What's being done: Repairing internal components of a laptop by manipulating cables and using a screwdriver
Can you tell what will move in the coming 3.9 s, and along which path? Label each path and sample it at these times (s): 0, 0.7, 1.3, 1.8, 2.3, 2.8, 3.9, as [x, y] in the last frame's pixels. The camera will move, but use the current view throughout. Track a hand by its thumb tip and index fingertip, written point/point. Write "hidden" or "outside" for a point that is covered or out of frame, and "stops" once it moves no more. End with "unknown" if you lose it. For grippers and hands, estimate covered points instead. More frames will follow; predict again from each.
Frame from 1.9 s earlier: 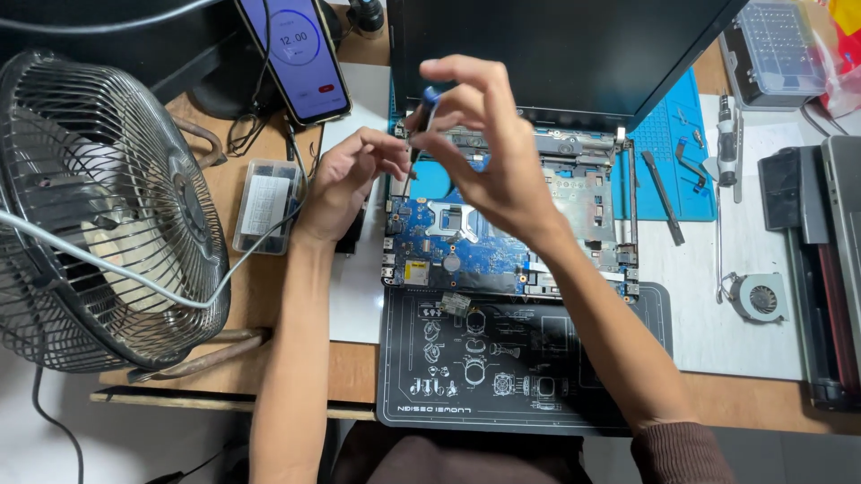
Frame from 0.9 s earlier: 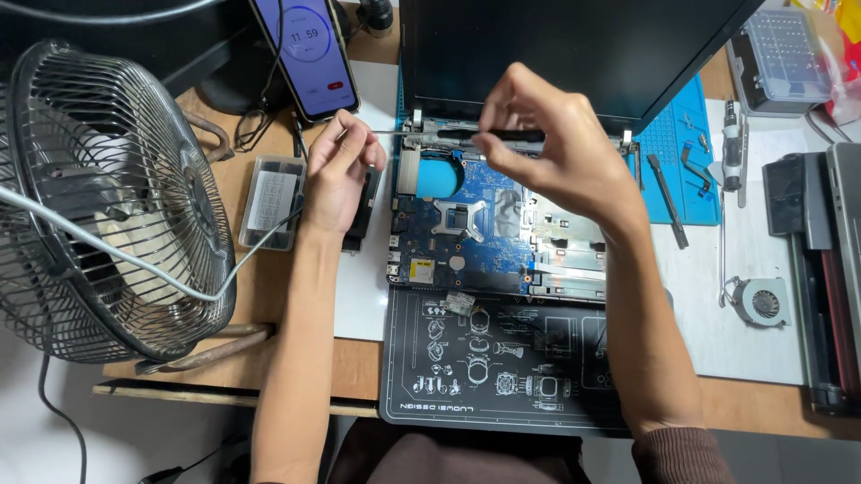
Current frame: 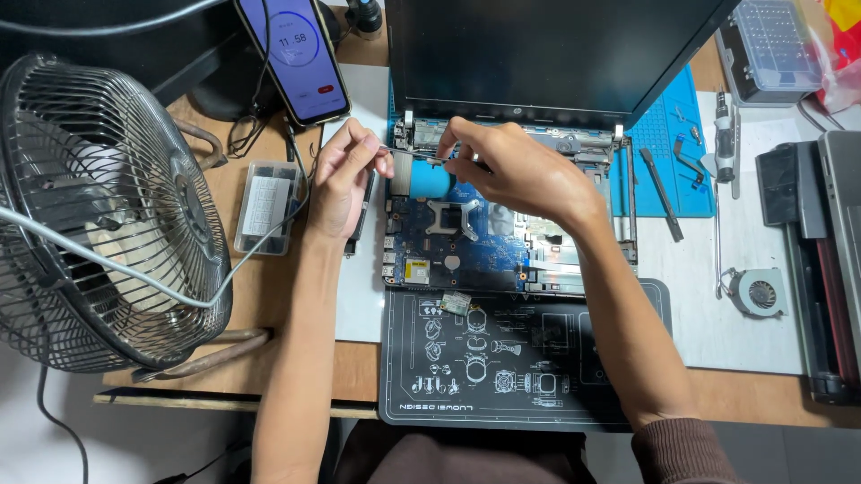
blue and black screwdriver: [451, 163] [500, 156] [509, 128] [692, 179] [663, 320] [635, 332] [584, 336]
small green and white Wi-Fi card: [455, 302] [455, 302] [455, 302] [455, 302] [455, 302] [459, 299] [410, 307]
thin black antenna cable: [517, 320] [517, 320] [517, 320] [517, 320] [517, 320] [508, 300] hidden
left hand: [374, 137]/[378, 155] [403, 154]/[400, 168] [467, 200]/[475, 196] [551, 273]/[547, 260] [592, 355]/[591, 324] [601, 306]/[606, 300] [538, 293]/[539, 289]
right hand: [458, 167]/[442, 151] [523, 172]/[516, 147] [516, 106]/[521, 94] [682, 195]/[681, 187] [635, 315]/[628, 305] [633, 330]/[623, 302] [597, 327]/[569, 303]

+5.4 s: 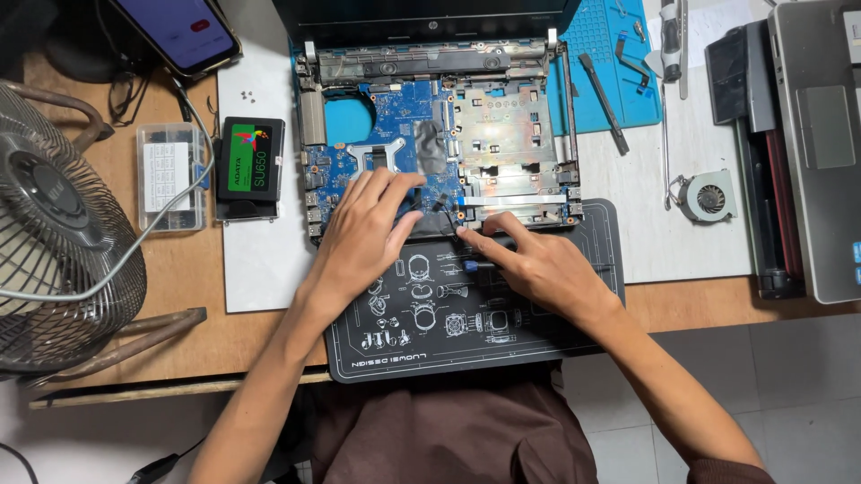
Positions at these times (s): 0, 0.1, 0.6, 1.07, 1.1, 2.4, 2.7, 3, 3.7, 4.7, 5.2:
blue and black screwdriver: [484, 266] [485, 266] [482, 264] [494, 262] [501, 259] [632, 89] [621, 91] [612, 78] [616, 93] stops
thin black antenna cable: [448, 215] [447, 216] [437, 214] [436, 200] [436, 199] hidden hidden hidden hidden hidden hidden
left hand: [420, 212]/[425, 185] [407, 218]/[409, 195] [382, 222]/[410, 206] [372, 193]/[395, 198] [373, 194]/[393, 197] [449, 200]/[455, 186] [445, 199]/[458, 187] [440, 197]/[456, 182] [438, 200]/[452, 190] [438, 203]/[457, 208] [452, 203]/[457, 211]
right hand: [509, 261]/[464, 234] [510, 261]/[465, 234] [509, 265]/[464, 234] [503, 264]/[469, 230] [508, 254]/[484, 223] [626, 102]/[627, 98] [629, 107]/[636, 99] [628, 105]/[634, 99] [478, 205]/[478, 191] [491, 195]/[489, 185] [491, 197]/[488, 187]

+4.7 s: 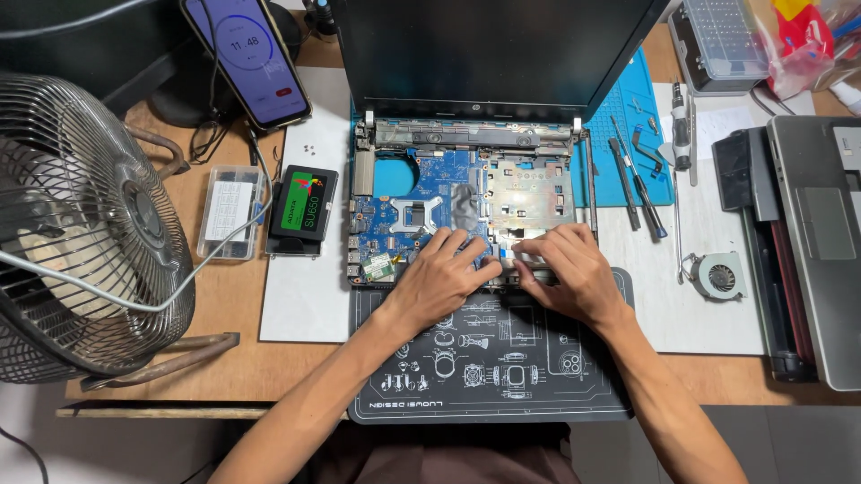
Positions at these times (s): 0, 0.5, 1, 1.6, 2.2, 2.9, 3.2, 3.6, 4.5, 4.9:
right hand: [520, 257]/[518, 249] [518, 259]/[517, 250] [514, 257]/[510, 253] [515, 261]/[509, 262] [515, 264]/[507, 264] [514, 264]/[506, 265] [512, 263]/[503, 264] [499, 287]/[502, 267] stops

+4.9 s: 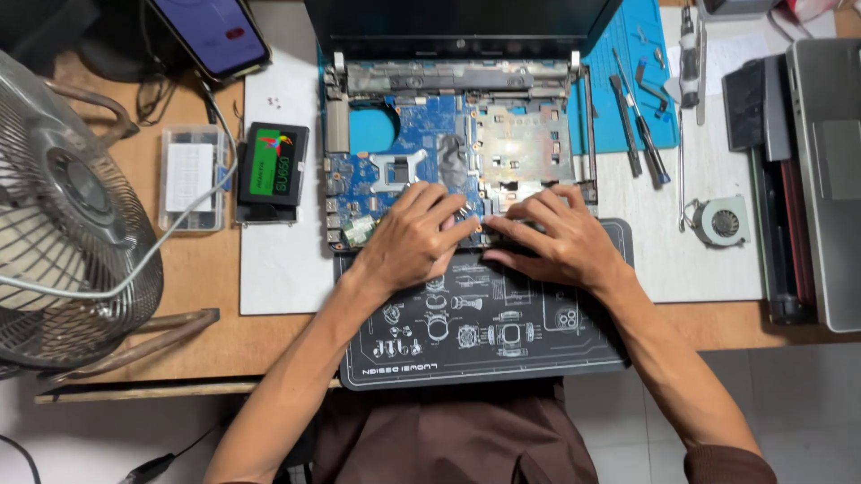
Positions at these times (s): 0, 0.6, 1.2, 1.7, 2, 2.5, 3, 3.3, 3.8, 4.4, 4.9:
thin black antenna cable: hidden [462, 217] [467, 228] [464, 216] [462, 216] [460, 214] [455, 210] [448, 209] [430, 208] [429, 207] [423, 205]
left hand: [450, 226]/[466, 226] [440, 213]/[446, 213] [454, 223]/[459, 223] [462, 251]/[457, 252] [461, 253]/[458, 249] [456, 250]/[460, 241] [450, 242]/[455, 226] [427, 222]/[433, 210] [369, 247]/[367, 216] [367, 231]/[368, 209] [369, 228]/[371, 209]
right hand: [491, 248]/[491, 223] [486, 256]/[485, 246] [484, 251]/[479, 245] [482, 245]/[481, 242] [483, 249]/[481, 246] [479, 243]/[481, 242] [471, 247]/[467, 210] [469, 248]/[466, 213] [470, 249]/[465, 212] [469, 248]/[461, 209] [453, 247]/[441, 209]

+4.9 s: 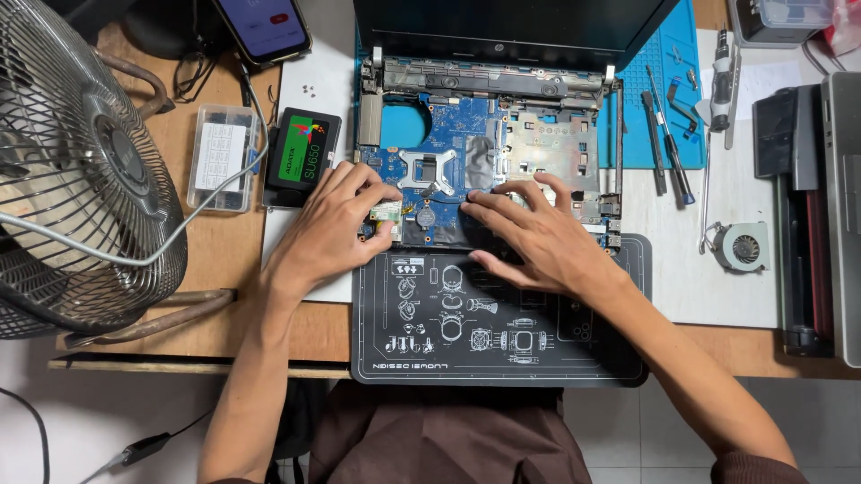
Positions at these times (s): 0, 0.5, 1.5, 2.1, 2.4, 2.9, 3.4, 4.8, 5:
thin black antenna cable: [448, 203] [447, 203] [475, 206] [436, 196] [479, 211] [473, 207] [436, 198] [423, 189] [421, 190]
right hand: [474, 248]/[465, 209] [439, 192]/[425, 192] [427, 188]/[434, 183] [439, 192]/[425, 174] [435, 188]/[429, 180] [428, 184]/[428, 180] [431, 187]/[428, 185] [444, 238]/[432, 198] [438, 237]/[430, 200]

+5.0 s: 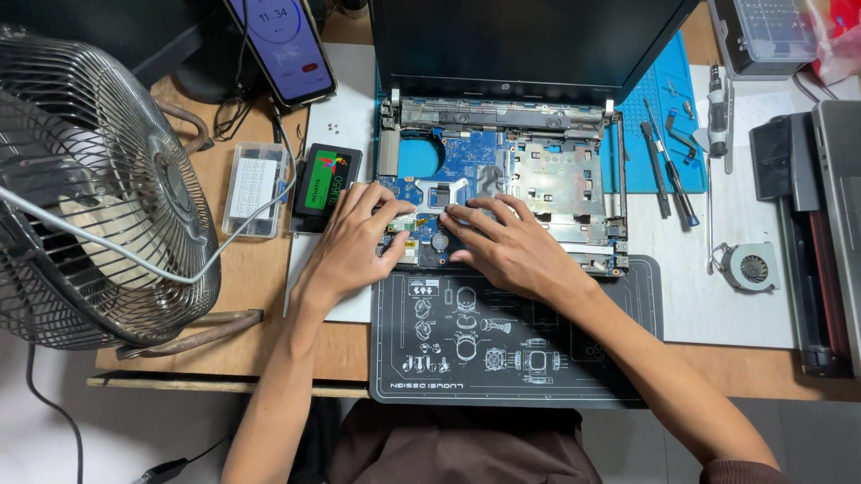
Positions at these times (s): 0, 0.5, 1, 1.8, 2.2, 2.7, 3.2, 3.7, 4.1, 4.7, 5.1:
left hand: [403, 233]/[411, 212] [397, 231]/[401, 211] [398, 231]/[401, 212] [391, 233]/[395, 209] [384, 233]/[392, 206] [386, 232]/[392, 211] [395, 229]/[396, 213] [398, 230]/[396, 211] [396, 227]/[397, 209] [397, 229]/[397, 210] [389, 217]/[396, 199]
right hand: [452, 258]/[444, 223] [447, 262]/[440, 226] [444, 256]/[438, 224] [439, 272]/[436, 223] [435, 279]/[430, 225] [432, 277]/[430, 220] [429, 279]/[420, 225] [415, 234]/[410, 222] stops

